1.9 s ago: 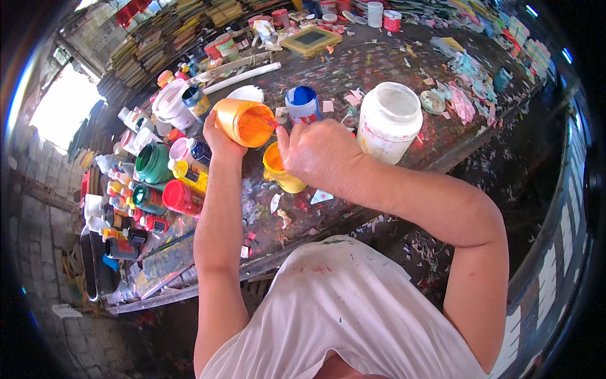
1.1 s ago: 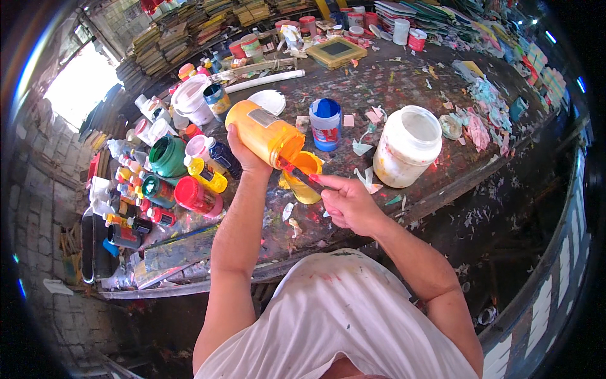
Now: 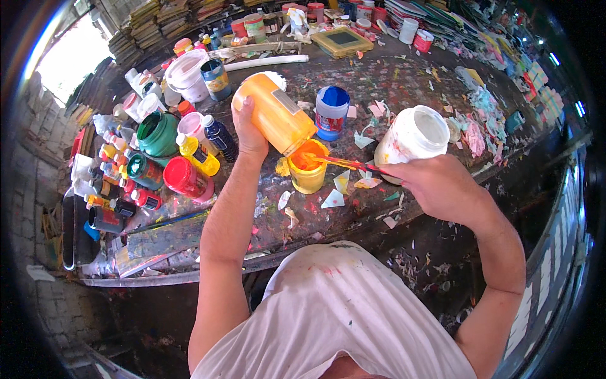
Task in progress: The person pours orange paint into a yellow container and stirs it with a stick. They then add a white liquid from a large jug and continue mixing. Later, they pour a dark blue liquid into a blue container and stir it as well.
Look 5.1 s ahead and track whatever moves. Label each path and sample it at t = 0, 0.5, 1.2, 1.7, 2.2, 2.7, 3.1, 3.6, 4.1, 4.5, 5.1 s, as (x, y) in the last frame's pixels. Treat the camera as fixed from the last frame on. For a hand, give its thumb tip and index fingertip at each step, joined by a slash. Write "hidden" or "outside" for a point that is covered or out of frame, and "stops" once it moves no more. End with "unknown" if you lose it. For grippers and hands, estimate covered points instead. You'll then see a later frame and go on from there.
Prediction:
orange paint jar: (275, 114) (276, 114) (249, 178) (234, 174) stops
red and black stirring stick: (358, 166) (375, 164) (372, 149) (346, 145) (340, 158) (389, 164) (354, 163) (370, 186) (301, 194) stops
yellow container: (308, 167) (308, 167) (308, 167) (308, 167) (308, 167) (302, 158) (301, 150) (312, 179) (309, 200) (311, 205) (313, 208)
left hand: (245, 97)/(249, 86) (246, 94)/(256, 87) (222, 179)/(244, 161) (228, 192)/(247, 173) (320, 196)/(283, 169) (321, 181)/(293, 159) (325, 173)/(295, 151) (321, 198)/(292, 169) (323, 217)/(297, 186) (322, 220)/(298, 192) (324, 226)/(302, 193)
right hand: (409, 189)/(393, 174) (457, 181)/(430, 169) (449, 163)/(431, 149) (404, 140)/(384, 129) (398, 168)/(382, 156) (449, 186)/(436, 171) (392, 208)/(382, 200) (428, 204)/(420, 189) (331, 150)/(310, 150) (370, 157)/(333, 174) (372, 157)/(337, 186)

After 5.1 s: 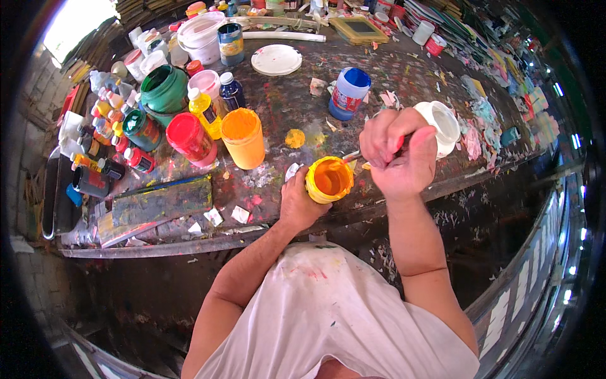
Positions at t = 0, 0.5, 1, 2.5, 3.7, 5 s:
red and black stirring stick: (357, 154) (335, 183) (344, 165) (337, 100) (323, 96) (323, 96)
yellow container: (329, 181) (329, 184) (331, 183) (311, 131) (320, 138) (320, 138)
large white jug: (428, 135) (428, 135) (428, 135) (428, 135) (400, 138) (396, 117)
left hand: (329, 203)/(310, 167) (330, 206)/(314, 168) (331, 206)/(318, 168) (319, 152)/(288, 135) (422, 182)/(406, 146) (421, 160)/(410, 128)
right hand: (422, 130)/(381, 154) (388, 144)/(358, 173) (445, 136)/(396, 153) (481, 164)/(484, 145) (436, 123)/(423, 110) (424, 83)/(419, 76)

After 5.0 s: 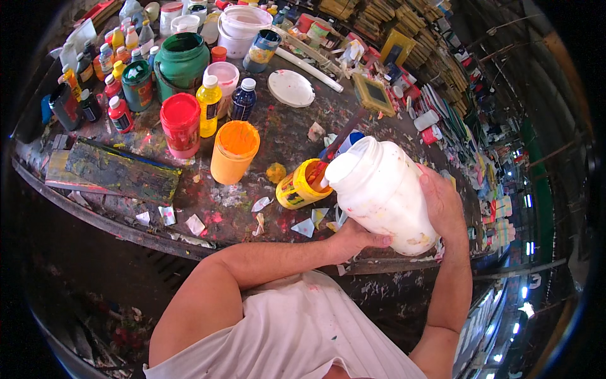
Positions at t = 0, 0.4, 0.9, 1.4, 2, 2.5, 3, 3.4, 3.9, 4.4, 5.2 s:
red and black stirring stick: (332, 150) (332, 150) (332, 150) (332, 150) (332, 150) (332, 150) (332, 150) (332, 150) (331, 153) (321, 254) (308, 248)
yellow container: (303, 185) (303, 185) (303, 185) (303, 185) (303, 185) (303, 185) (303, 185) (303, 185) (305, 185) (279, 213) (276, 229)
large white jug: (383, 194) (385, 192) (384, 194) (380, 198) (368, 204) (351, 207) (372, 211) (382, 216) stops
left hand: (391, 240)/(389, 207) (391, 239)/(388, 208) (391, 239)/(391, 210) (387, 240)/(384, 215) (378, 249)/(365, 211) (343, 250)/(323, 202) (351, 239)/(344, 196) (287, 220)/(260, 190) (305, 206)/(283, 171) (282, 233)/(265, 192) (274, 251)/(265, 204)
right hand: (424, 176)/(419, 167) (423, 176)/(419, 166) (423, 177)/(419, 168) (417, 179)/(413, 172) (409, 196)/(389, 193) (374, 205)/(360, 195) (381, 215)/(379, 204) (461, 243)/(459, 224) (385, 164)/(391, 142) (354, 213)/(323, 214) (369, 219)/(325, 231)

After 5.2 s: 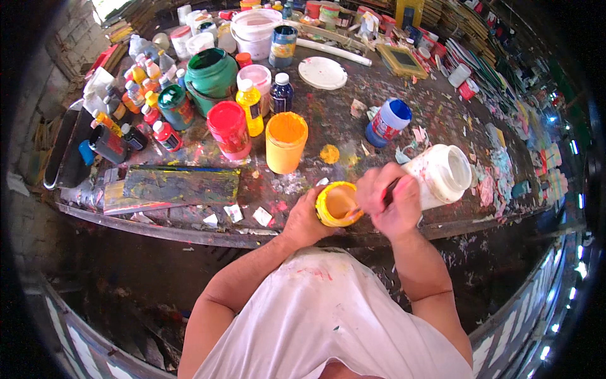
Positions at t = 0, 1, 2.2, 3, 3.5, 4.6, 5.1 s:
red and black stirring stick: (365, 203) (354, 224) (370, 231) (359, 236) (371, 221) (356, 233) (375, 219)
right hand: (418, 175)/(381, 195) (442, 201)/(397, 209) (450, 197)/(402, 213) (440, 207)/(394, 217) (446, 192)/(402, 204) (428, 196)/(388, 213) (445, 197)/(401, 208)

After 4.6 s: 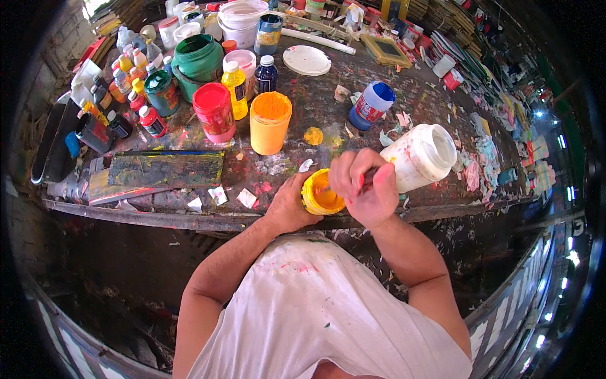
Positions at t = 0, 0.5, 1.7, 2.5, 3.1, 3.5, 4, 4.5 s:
red and black stirring stick: (343, 186) (359, 172) (354, 175) (362, 189) (354, 194) (359, 174) (350, 193) (355, 176)
right hand: (414, 159)/(374, 181) (432, 160)/(387, 175) (432, 162)/(385, 183) (422, 168)/(379, 193) (408, 165)/(373, 191) (424, 161)/(380, 184) (412, 163)/(373, 191) (426, 170)/(376, 185)

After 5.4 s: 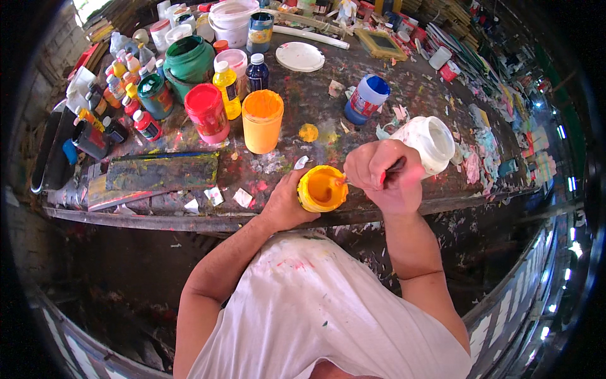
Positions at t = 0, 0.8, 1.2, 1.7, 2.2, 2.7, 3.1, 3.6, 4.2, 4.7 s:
red and black stirring stick: (353, 178) (402, 168) (362, 173) (335, 185) (355, 172) (340, 188) (348, 187) (341, 178) (352, 167) (343, 189)
right hand: (425, 173)/(374, 185) (500, 130)/(483, 138) (456, 173)/(409, 170) (409, 167)/(369, 175) (440, 163)/(392, 174) (408, 169)/(368, 186) (407, 169)/(367, 187) (430, 167)/(381, 178) (436, 153)/(393, 161) (403, 161)/(363, 184)

